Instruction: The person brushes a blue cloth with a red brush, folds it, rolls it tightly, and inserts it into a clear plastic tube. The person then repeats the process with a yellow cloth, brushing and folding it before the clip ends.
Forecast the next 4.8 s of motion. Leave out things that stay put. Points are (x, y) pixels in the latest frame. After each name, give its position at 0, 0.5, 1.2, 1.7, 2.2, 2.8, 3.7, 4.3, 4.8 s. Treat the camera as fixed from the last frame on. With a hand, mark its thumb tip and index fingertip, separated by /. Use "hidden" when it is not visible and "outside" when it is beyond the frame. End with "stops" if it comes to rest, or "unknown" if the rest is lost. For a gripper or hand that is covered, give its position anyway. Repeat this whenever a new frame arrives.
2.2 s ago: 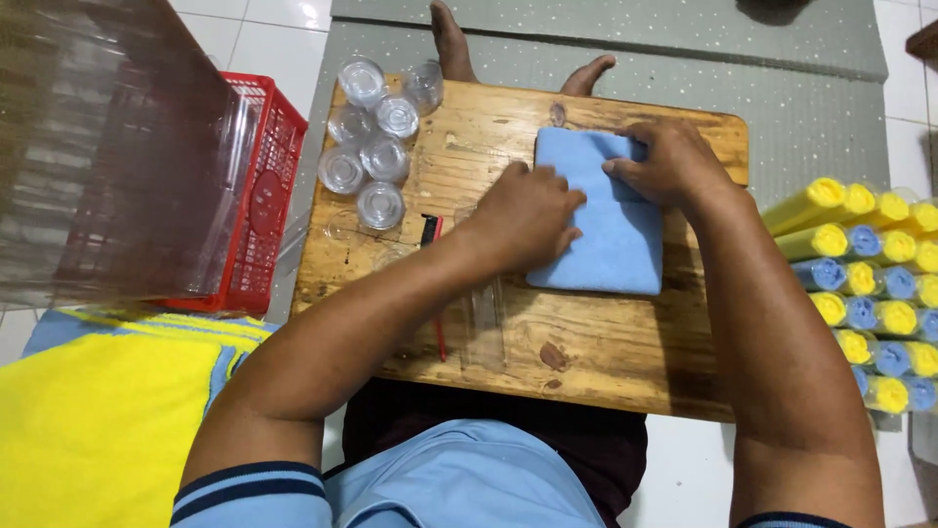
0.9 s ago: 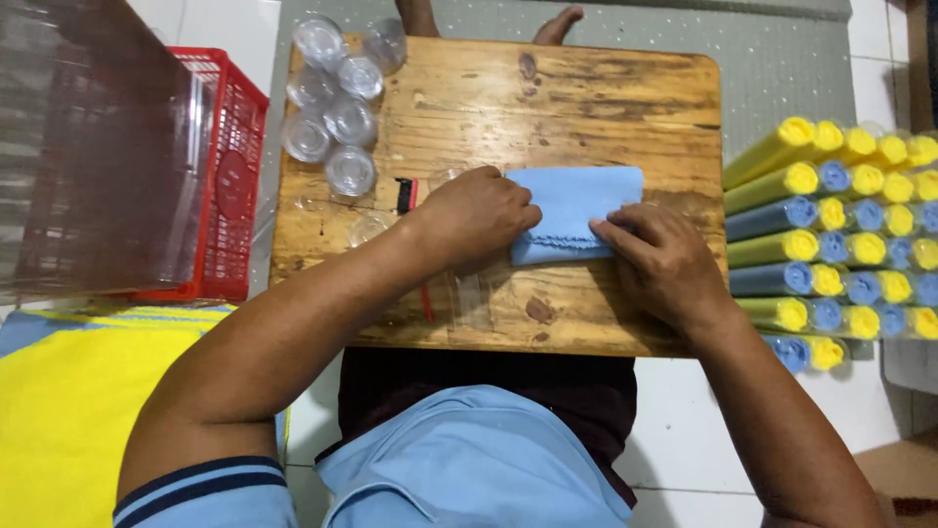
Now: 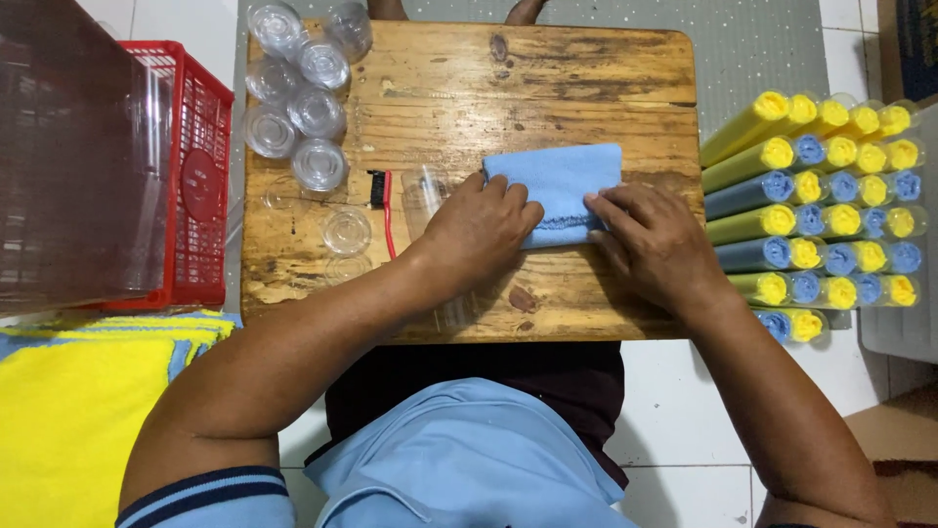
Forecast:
blue cloth: (557, 195) (555, 199) (559, 203) (568, 195) (562, 194) (552, 183) (549, 185) (531, 209) (534, 207)
clear plastic tube: (429, 205) (429, 205) (429, 205) (429, 205) (429, 205) (429, 205) (429, 205) (429, 205) (428, 231)
left hand: (507, 252)/(512, 215) (505, 228)/(505, 219) (515, 214)/(511, 201) (518, 212)/(519, 207) (515, 202)/(519, 201) (535, 194)/(532, 170) (532, 184)/(524, 171) (513, 223)/(522, 183) (471, 274)/(432, 201)
right hand: (596, 228)/(589, 207) (584, 236)/(574, 221) (593, 219)/(590, 205) (594, 208)/(592, 202) (551, 230)/(556, 193) (561, 196)/(566, 177) (566, 184)/(567, 171) (537, 230)/(537, 190) (536, 224)/(538, 185)

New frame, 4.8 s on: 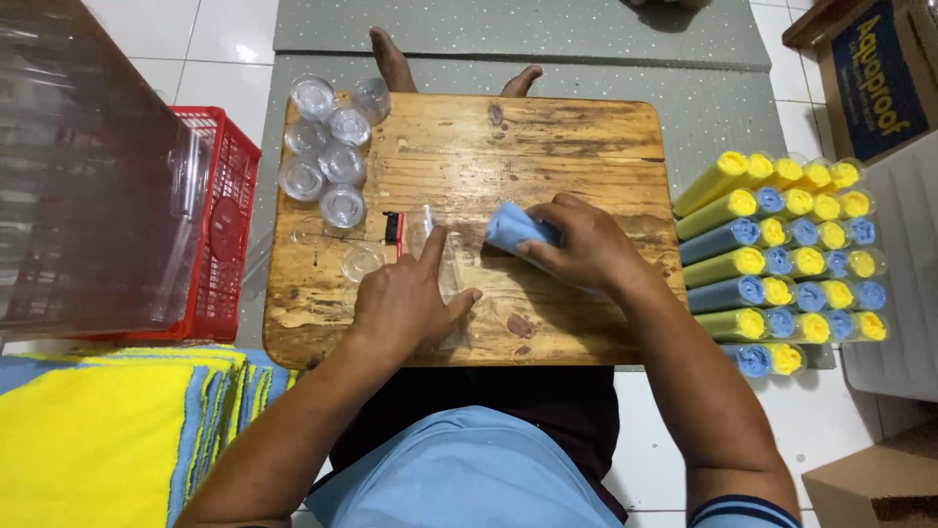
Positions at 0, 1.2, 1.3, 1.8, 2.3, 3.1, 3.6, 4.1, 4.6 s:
blue cloth: (528, 238) (515, 185) (513, 186) (513, 192) (524, 197) (522, 200) (496, 182) (497, 185) (478, 188)
clear plastic tube: (432, 257) (448, 86) (447, 86) (458, 85) (479, 85) (499, 91) (458, 93) (459, 96) (443, 100)
left hand: (471, 296)/(437, 230) (436, 102)/(433, 77) (434, 103)/(431, 76) (467, 115)/(444, 74) (531, 164)/(456, 83) (532, 158)/(496, 86) (488, 128)/(463, 84) (491, 130)/(467, 91) (470, 124)/(449, 88)
right hand: (529, 252)/(531, 219) (512, 194)/(525, 151) (511, 193)/(527, 146) (515, 191)/(529, 147) (530, 191)/(537, 149) (522, 185)/(546, 166) (502, 199)/(503, 163) (496, 204)/(503, 166) (477, 217)/(490, 156)

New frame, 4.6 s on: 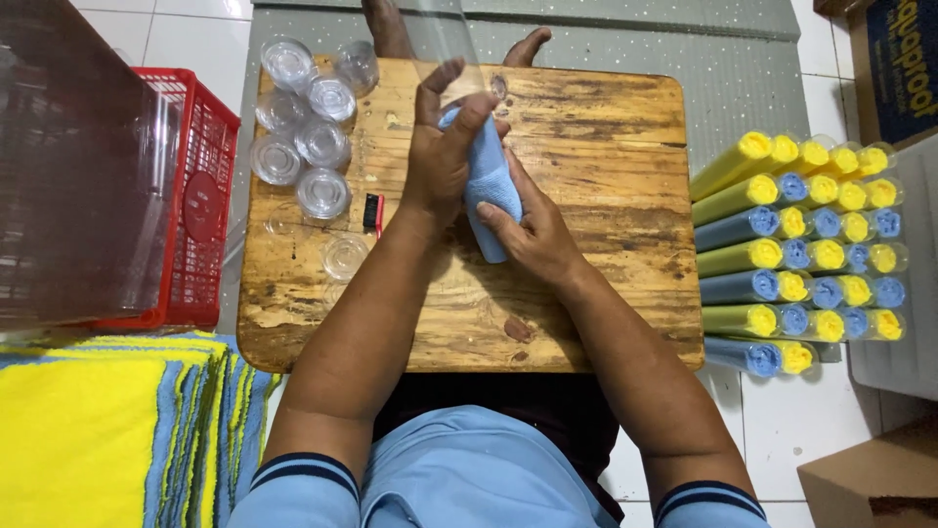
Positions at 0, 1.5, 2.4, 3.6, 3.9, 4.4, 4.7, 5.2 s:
blue cloth: (488, 176) (512, 162) (513, 162) (518, 168) (514, 172) (513, 167) (503, 166) (504, 173)
clear plastic tube: (454, 76) (481, 85) (489, 88) (495, 99) (496, 97) (489, 92) (467, 103) (476, 115)
left hand: (484, 105)/(461, 61) (512, 113)/(495, 78) (507, 120)/(510, 85) (536, 128)/(509, 95) (537, 131)/(517, 95) (522, 122)/(510, 92) (507, 113)/(473, 65) (519, 132)/(490, 93)
right hand: (486, 208)/(502, 140) (503, 218)/(545, 117) (495, 228)/(520, 126) (494, 218)/(548, 120) (497, 218)/(543, 106) (496, 229)/(511, 144) (504, 219)/(528, 131) (490, 233)/(508, 143)

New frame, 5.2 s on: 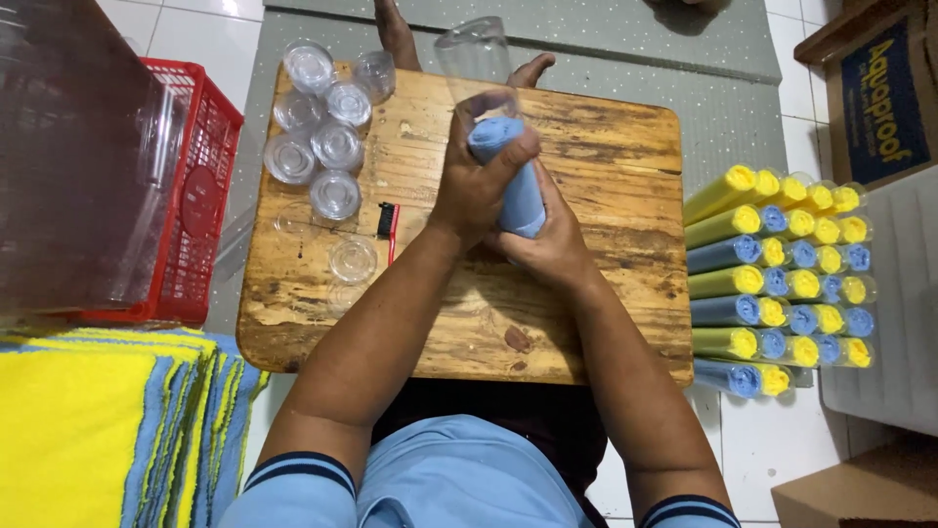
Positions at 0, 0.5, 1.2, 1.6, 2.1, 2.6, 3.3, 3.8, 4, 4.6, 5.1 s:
blue cloth: (514, 182) (506, 174) (499, 178) (511, 169) (498, 175) (507, 168) (506, 165) (497, 157) (500, 159) (500, 161) (510, 161)
clear plastic tube: (492, 125) (482, 113) (487, 126) (492, 122) (477, 127) (483, 124) (482, 123) (471, 117) (476, 119) (479, 121) (492, 122)
left hand: (534, 143)/(508, 105) (512, 126)/(497, 85) (486, 126)/(507, 89) (517, 128)/(504, 91) (485, 143)/(503, 91) (507, 132)/(511, 115) (501, 130)/(507, 104) (488, 115)/(485, 98) (501, 120)/(495, 106) (496, 124)/(483, 88) (515, 131)/(505, 107)
right hand: (497, 240)/(518, 153) (502, 240)/(517, 156) (490, 257)/(488, 182) (500, 234)/(540, 146) (499, 248)/(505, 171) (508, 232)/(544, 138) (507, 239)/(532, 141) (501, 221)/(544, 145) (504, 221)/(549, 141) (494, 231)/(539, 143) (507, 236)/(532, 144)

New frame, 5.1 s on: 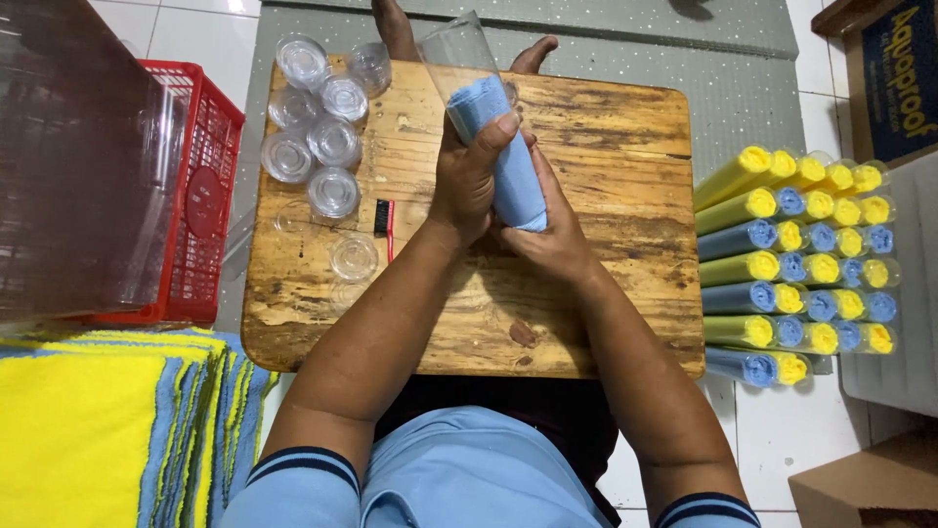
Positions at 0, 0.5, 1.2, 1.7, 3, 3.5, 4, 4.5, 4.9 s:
blue cloth: (507, 158) (500, 160) (498, 152) (506, 153) (447, 129) (448, 134) (459, 138) stops
clear plastic tube: (487, 119) (479, 123) (475, 118) (485, 119) (431, 112) (433, 114) (444, 114) (439, 113) (436, 118)
left hand: (510, 128)/(500, 103) (502, 120)/(481, 95) (500, 113)/(473, 85) (513, 122)/(498, 94) (420, 95)/(434, 73) (416, 96)/(450, 80) (425, 100)/(449, 63) (442, 107)/(473, 103) (441, 111)/(477, 110)
right hand: (507, 234)/(530, 139) (505, 228)/(539, 142) (503, 228)/(538, 136) (511, 228)/(546, 134) (482, 225)/(523, 158) (494, 216)/(506, 194) (500, 216)/(506, 211) (504, 215)/(519, 201) (494, 227)/(490, 217)

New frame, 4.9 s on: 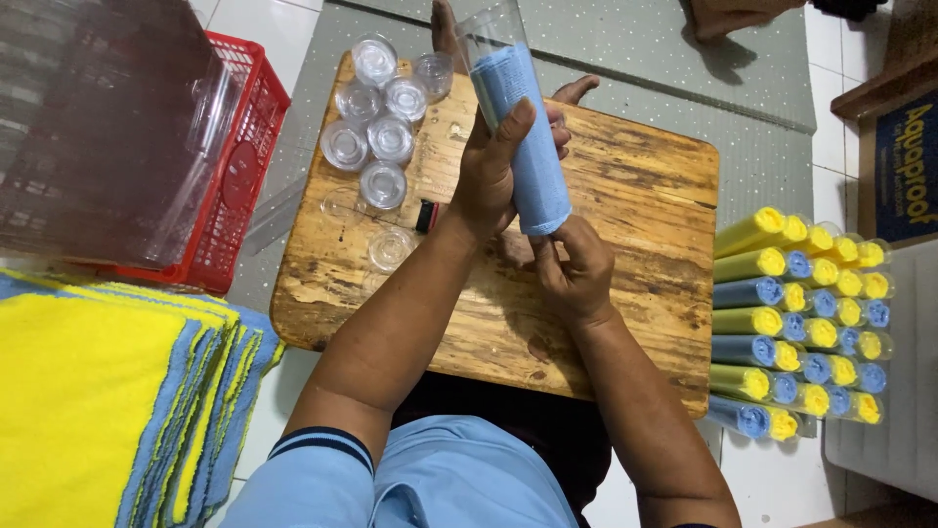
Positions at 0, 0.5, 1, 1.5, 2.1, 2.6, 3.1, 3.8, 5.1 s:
blue cloth: (526, 145) (528, 146) (534, 154) (553, 173) (534, 148) (549, 160) (536, 141) (554, 160) (612, 258)
clear plastic tube: (517, 120) (518, 122) (532, 129) (555, 154) (532, 132) (548, 143) (533, 129) (553, 147) (606, 260)
left hand: (526, 115)/(554, 120) (521, 122)/(531, 66) (498, 106)/(562, 74) (523, 112)/(584, 117) (494, 95)/(561, 128) (525, 102)/(588, 74) (511, 104)/(576, 99) (548, 136)/(574, 136) (554, 359)/(541, 347)
right hand: (537, 234)/(537, 224) (542, 234)/(556, 225) (543, 237)/(555, 235) (544, 226)/(600, 186) (532, 229)/(570, 185) (545, 219)/(612, 166) (548, 229)/(592, 164) (544, 224)/(615, 163) (666, 227)/(645, 237)

